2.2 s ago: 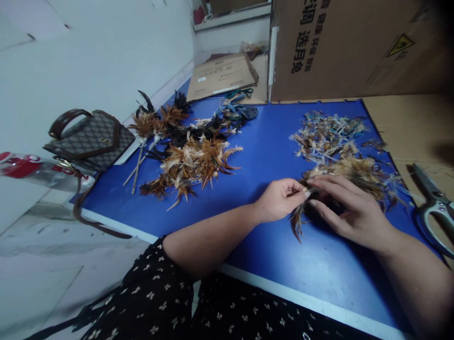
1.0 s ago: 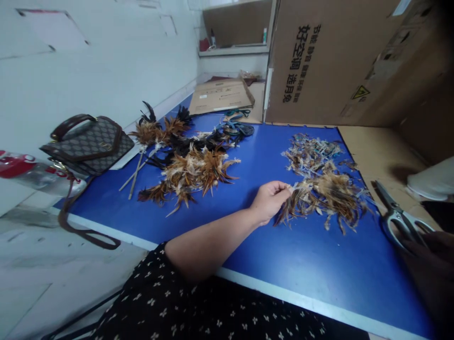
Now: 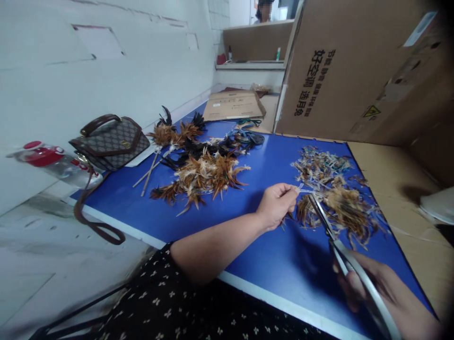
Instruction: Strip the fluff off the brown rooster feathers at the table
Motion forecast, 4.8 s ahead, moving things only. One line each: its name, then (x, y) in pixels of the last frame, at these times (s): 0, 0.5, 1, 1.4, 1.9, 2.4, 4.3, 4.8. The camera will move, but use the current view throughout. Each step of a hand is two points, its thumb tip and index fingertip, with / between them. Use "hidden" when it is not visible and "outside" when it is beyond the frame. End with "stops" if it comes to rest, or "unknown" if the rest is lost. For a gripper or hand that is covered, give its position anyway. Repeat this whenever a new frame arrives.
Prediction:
small bundle of brown feathers: (293, 198) (299, 203) (299, 205) (299, 203) (302, 202) (302, 204) (288, 205) (222, 164)
left hand: (306, 187)/(296, 194) (310, 198)/(301, 200) (305, 204)/(300, 204) (308, 199)/(299, 201) (304, 203)/(305, 207) (315, 200)/(303, 204) (295, 197)/(295, 187) (241, 166)/(241, 151)

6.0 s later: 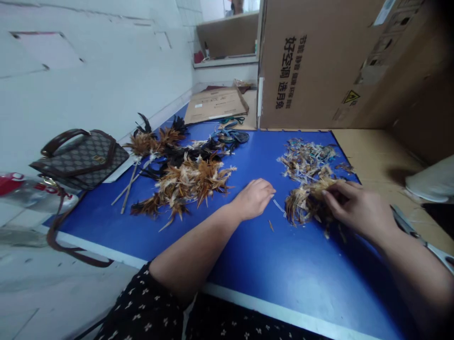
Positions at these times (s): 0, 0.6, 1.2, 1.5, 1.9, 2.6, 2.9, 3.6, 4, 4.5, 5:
fluffy tan-brown feather clump: (317, 194) (294, 197) (289, 200) (293, 203) (297, 209) (297, 211) (298, 210) (300, 206) (302, 206) (307, 204) (307, 203)
left hand: (272, 195)/(276, 194) (283, 192)/(285, 193) (295, 196)/(289, 195) (303, 207)/(289, 204) (295, 200)/(290, 197) (293, 195)/(286, 196) (293, 195)/(285, 196) (293, 196)/(286, 197) (297, 200)/(289, 203) (298, 202)/(292, 203) (293, 196)/(288, 198)
right hand: (323, 192)/(327, 196) (301, 205)/(306, 209) (298, 212)/(295, 217) (301, 206)/(300, 201) (301, 204)/(301, 207) (302, 202)/(299, 208) (307, 199)/(297, 204) (298, 206)/(298, 219) (296, 208)/(296, 216) (301, 202)/(300, 208) (299, 203)/(301, 207)

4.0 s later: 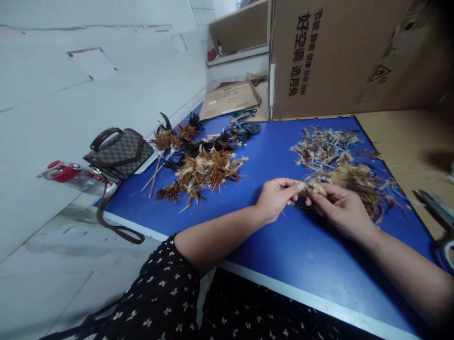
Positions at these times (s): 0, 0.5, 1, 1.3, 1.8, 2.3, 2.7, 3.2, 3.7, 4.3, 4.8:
fluffy tan-brown feather clump: (314, 191) (320, 189) (321, 189) (328, 183) (323, 187) (323, 190) (321, 193) (319, 193) (321, 190) (324, 186) (324, 186)
thin tuft of brown feathers: hidden hidden (298, 185) (283, 174) (301, 186) (303, 187) (304, 187) (295, 181) (303, 188) (289, 178) (301, 187)
left hand: (309, 184)/(301, 190) (310, 186)/(304, 189) (304, 180)/(299, 184) (280, 164)/(275, 172) (305, 180)/(301, 183) (307, 184)/(305, 184) (309, 186)/(310, 183) (295, 172)/(295, 174) (307, 185)/(307, 187) (294, 171)/(290, 176) (306, 181)/(303, 189)
right hand: (307, 192)/(308, 202) (313, 186)/(313, 194) (311, 187)/(314, 194) (320, 180)/(325, 190) (312, 187)/(315, 191) (312, 189)/(313, 195) (306, 193)/(312, 200) (306, 192)/(310, 200) (309, 188)/(311, 194) (317, 183)/(317, 190) (314, 188)/(317, 192)

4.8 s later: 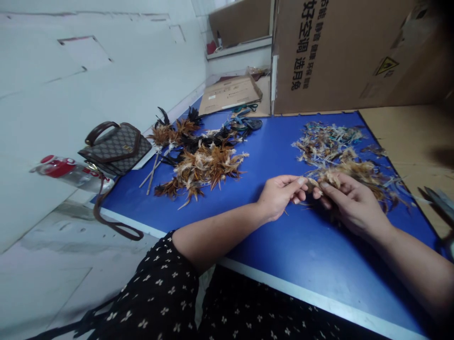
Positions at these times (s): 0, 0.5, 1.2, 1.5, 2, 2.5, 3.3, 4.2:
fluffy tan-brown feather clump: (328, 182) (322, 185) (345, 178) (324, 192) (341, 183) (327, 181) (338, 178) (323, 182)
thin tuft of brown feathers: (304, 183) (304, 184) (296, 176) (303, 182) (301, 180) (304, 183) (292, 174) (305, 184)
left hand: (309, 177)/(305, 186) (311, 179)/(309, 186) (296, 167)/(294, 172) (310, 179)/(306, 180) (305, 175)/(301, 180) (312, 178)/(304, 185) (291, 166)/(286, 172) (313, 182)/(310, 186)
right hand: (318, 184)/(320, 189) (310, 190)/(312, 192) (338, 173)/(345, 176) (308, 195)/(310, 196) (321, 180)/(333, 188) (317, 186)/(321, 187) (327, 177)/(333, 181) (311, 190)/(317, 191)

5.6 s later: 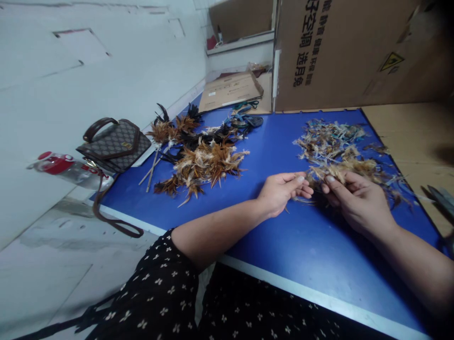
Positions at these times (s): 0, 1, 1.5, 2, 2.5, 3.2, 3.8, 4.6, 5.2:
fluffy tan-brown feather clump: (333, 177) (326, 181) (332, 177) (318, 186) (328, 182) (328, 184) (330, 184) (323, 187) (323, 191)
thin tuft of brown feathers: (305, 180) (301, 177) (299, 176) (297, 173) (310, 190) (312, 197) (310, 194) stops
left hand: (310, 175)/(307, 180) (308, 172)/(304, 181) (304, 169)/(302, 178) (303, 167)/(301, 172) (316, 184)/(311, 192) (318, 194)/(316, 203) (315, 191)/(313, 200) (324, 194)/(316, 203) (315, 195)/(313, 200)
right hand: (324, 178)/(329, 189) (316, 184)/(317, 193) (323, 179)/(327, 190) (311, 190)/(311, 199) (320, 185)/(318, 179) (316, 192)/(318, 192) (321, 189)/(318, 190) (312, 192)/(315, 192) (315, 193)/(312, 193)

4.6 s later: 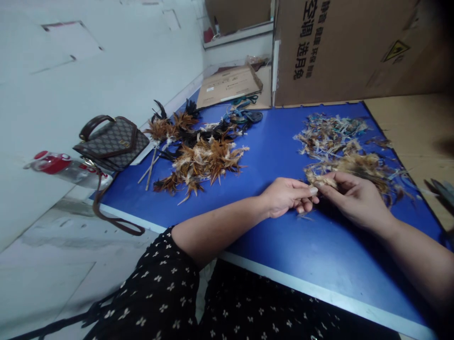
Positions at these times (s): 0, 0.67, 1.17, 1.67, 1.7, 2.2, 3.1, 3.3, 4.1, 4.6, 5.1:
fluffy tan-brown feather clump: (325, 182) (324, 187) (325, 188) (328, 182) (328, 182) (333, 177) (316, 190) (322, 188) (326, 183) (327, 183) (329, 186)
thin tuft of brown feathers: (311, 194) (309, 193) (311, 198) (309, 195) (309, 195) (306, 184) (296, 173) (294, 170) (300, 174) (307, 178) (311, 188)
left hand: (325, 190)/(317, 199) (316, 191)/(315, 196) (318, 196)/(317, 205) (315, 187)/(314, 187) (317, 189)/(315, 189) (320, 179)/(311, 183) (306, 163)/(297, 172) (304, 161)/(294, 171) (311, 168)/(302, 177) (319, 176)/(311, 183) (324, 182)/(314, 188)
right hand: (313, 188)/(316, 188) (317, 189)/(313, 189) (315, 192)/(316, 190) (317, 185)/(321, 187) (316, 185)/(321, 188) (323, 180)/(323, 182) (308, 197)/(317, 203) (310, 198)/(316, 200) (312, 189)/(311, 184) (312, 189)/(313, 184) (319, 187)/(314, 181)

